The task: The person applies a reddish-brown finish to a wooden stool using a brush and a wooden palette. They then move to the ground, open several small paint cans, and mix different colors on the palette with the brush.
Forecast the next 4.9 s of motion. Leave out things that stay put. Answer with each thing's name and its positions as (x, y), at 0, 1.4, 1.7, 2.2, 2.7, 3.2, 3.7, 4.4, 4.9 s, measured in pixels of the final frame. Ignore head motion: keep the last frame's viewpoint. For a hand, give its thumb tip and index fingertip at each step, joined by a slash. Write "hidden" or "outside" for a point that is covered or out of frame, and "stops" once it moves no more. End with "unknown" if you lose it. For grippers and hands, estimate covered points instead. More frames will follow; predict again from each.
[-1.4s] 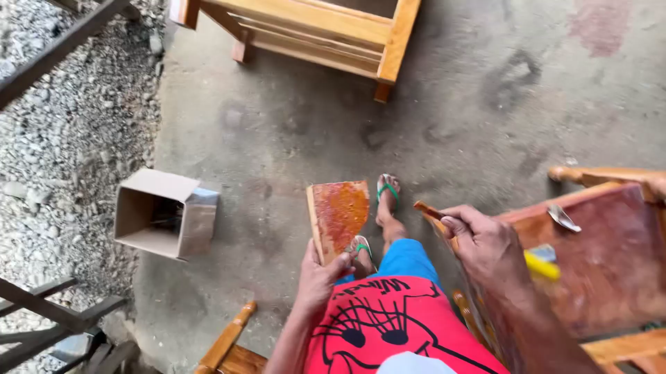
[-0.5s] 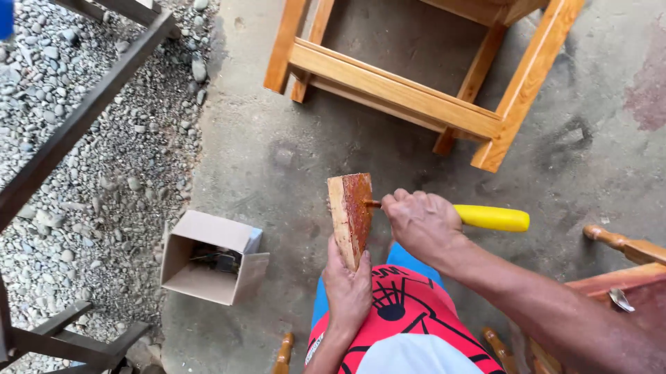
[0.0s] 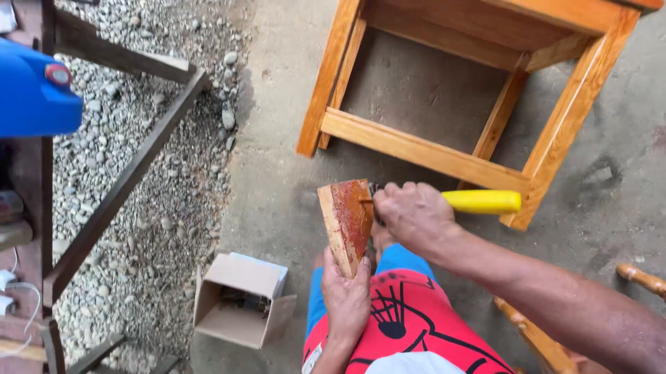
wedge-shaped wooden palette with orange paste: (347, 220) (183, 14) outside outside outside outside outside outside outside
yellow-handled chisel: (441, 202) (247, 37) (313, 38) outside outside outside outside outside outside
left hand: (367, 259)/(354, 244) (176, 47)/(179, 41) (193, 20)/(200, 25) outside outside outside outside outside outside
right hand: (388, 215)/(389, 208) (203, 14)/(213, 21) (305, 29)/(307, 37) outside outside outside outside outside outside

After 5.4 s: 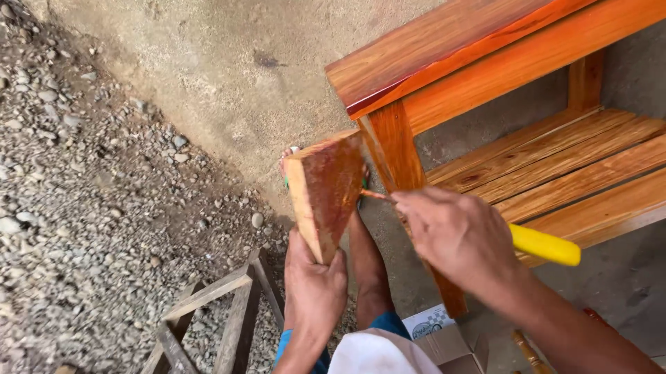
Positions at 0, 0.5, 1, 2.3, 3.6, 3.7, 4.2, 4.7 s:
wedge-shaped wooden palette with orange paste: (325, 192) (291, 192) (295, 195) (290, 196) (287, 197) (285, 197) (286, 192) (287, 189)
yellow-handled chisel: (471, 223) (473, 168) (479, 150) (453, 210) (464, 204) (443, 165) (461, 133) (468, 134)
left hand: (333, 252)/(312, 218) (318, 234)/(298, 217) (319, 243)/(300, 219) (315, 248)/(296, 222) (312, 248)/(292, 222) stops
right hand: (412, 205)/(404, 189) (440, 163)/(433, 149) (439, 148)/(426, 138) (413, 166)/(416, 156) (429, 170)/(427, 162) (426, 157)/(424, 142) (430, 138)/(423, 124) (438, 140)/(432, 126)

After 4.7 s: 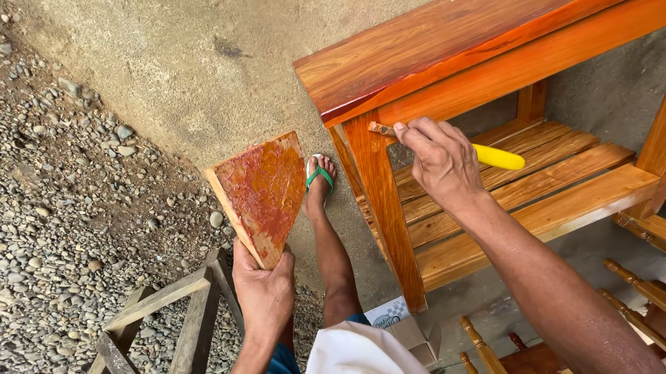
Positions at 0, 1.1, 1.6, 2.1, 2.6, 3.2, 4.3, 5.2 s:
wedge-shaped wooden palette with orange paste: (261, 195) (260, 202) (256, 202) (252, 206) (254, 205) (247, 206) (271, 224) (267, 274)
yellow-handled chisel: (447, 145) (423, 187) (427, 199) (434, 204) (427, 198) (430, 174) (456, 185) (478, 307)
left hand: (287, 253)/(268, 225) (287, 258)/(266, 228) (284, 259)/(264, 232) (280, 259)/(260, 231) (281, 259)/(258, 231) (276, 260)/(253, 231) (304, 274)/(281, 248) (312, 319)/(284, 301)
right hand: (418, 149)/(414, 135) (396, 156)/(395, 144) (395, 162)/(396, 149) (397, 162)/(395, 149) (392, 158)/(392, 146) (411, 168)/(413, 146) (415, 186)/(384, 141) (480, 299)/(481, 287)

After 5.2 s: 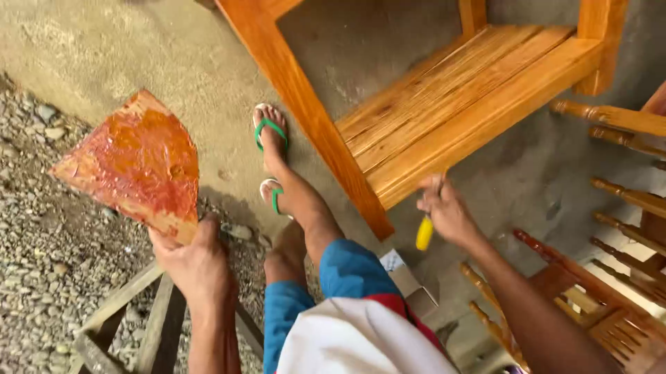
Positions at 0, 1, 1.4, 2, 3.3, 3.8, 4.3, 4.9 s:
wedge-shaped wooden palette with orange paste: (137, 166) (342, 273) (376, 283) (335, 283) (338, 281) (332, 284) (329, 282) (326, 281)
yellow-handled chisel: (432, 210) (497, 256) (494, 256) (436, 221) (418, 251) (421, 258) (429, 263) (423, 225)
left hand: (210, 216)/(175, 201) (373, 298)/(352, 286) (410, 300)/(390, 294) (368, 302)/(350, 295) (371, 303)/(353, 294) (365, 304)/(347, 296) (362, 303)/(343, 294) (359, 301)/(340, 293)
right hand: (432, 200)/(432, 189) (481, 248)/(479, 240) (473, 250)/(472, 240) (409, 226)/(403, 221) (402, 239)/(398, 228) (396, 239)/(394, 229) (399, 241)/(398, 234) (397, 222)/(394, 215)

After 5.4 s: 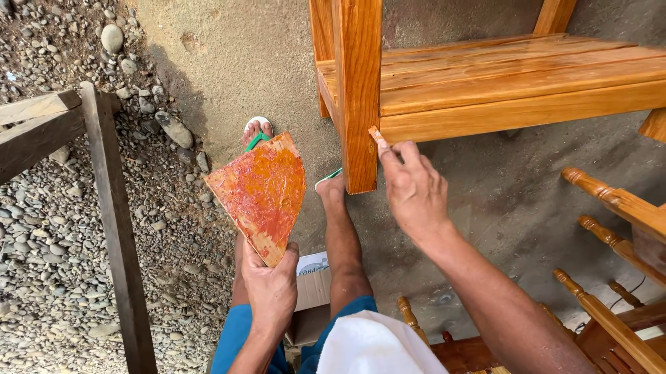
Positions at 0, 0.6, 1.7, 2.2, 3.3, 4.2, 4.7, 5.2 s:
wedge-shaped wooden palette with orange paste: (260, 193) (250, 193) (245, 195) (228, 195) (461, 123) (602, 33) (580, 41) outside
yellow-handled chisel: (405, 173) (419, 196) (418, 198) (408, 198) (597, 241) outside outside outside
left hand: (295, 245)/(274, 221) (286, 245)/(267, 226) (281, 243)/(261, 221) (267, 241)/(245, 220) (477, 180)/(466, 183) (608, 77)/(598, 85) (609, 74)/(594, 78) outside
right hand: (391, 162)/(390, 155) (396, 159)/(399, 140) (390, 148)/(396, 140) (379, 152)/(384, 142) (589, 231)/(586, 218) outside outside outside

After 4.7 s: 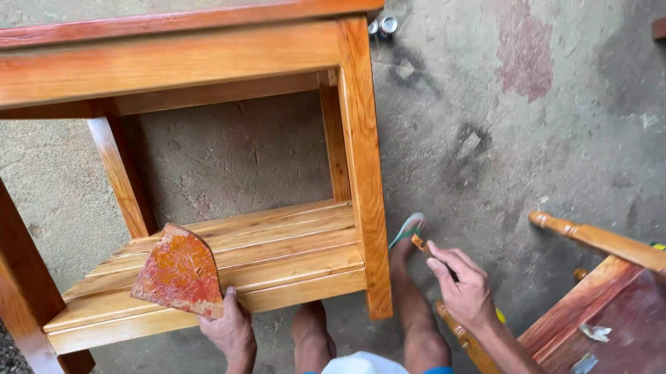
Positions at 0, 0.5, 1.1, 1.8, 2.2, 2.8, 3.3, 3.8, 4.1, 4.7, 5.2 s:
wedge-shaped wooden palette with orange paste: (181, 272) (282, 217) (306, 168) (400, 185) (422, 223) (456, 317) (531, 247) (581, 177) (586, 166) (580, 125) (565, 108)
yellow-handled chisel: (458, 277) (480, 91) (469, 65) (481, 76) (518, 93) (600, 93) outside (653, 15) outside outside outside
left hand: (232, 288)/(221, 291) (342, 228)/(332, 234) (365, 173)/(332, 180) (446, 203)/(410, 203) (476, 234)/(443, 238) (502, 281)/(507, 280) (575, 216)/(553, 234) (647, 155)/(620, 171) (653, 149)/(626, 164) (642, 111)/(611, 125) (628, 90)/(595, 101)
right hand: (434, 259)/(434, 242) (448, 86)/(443, 65) (453, 69)/(451, 61) (470, 80)/(462, 76) (511, 97)/(504, 92) (596, 99)/(580, 94) outside/(608, 0) (654, 21)/(638, 23) outside/(665, 18) outside outside

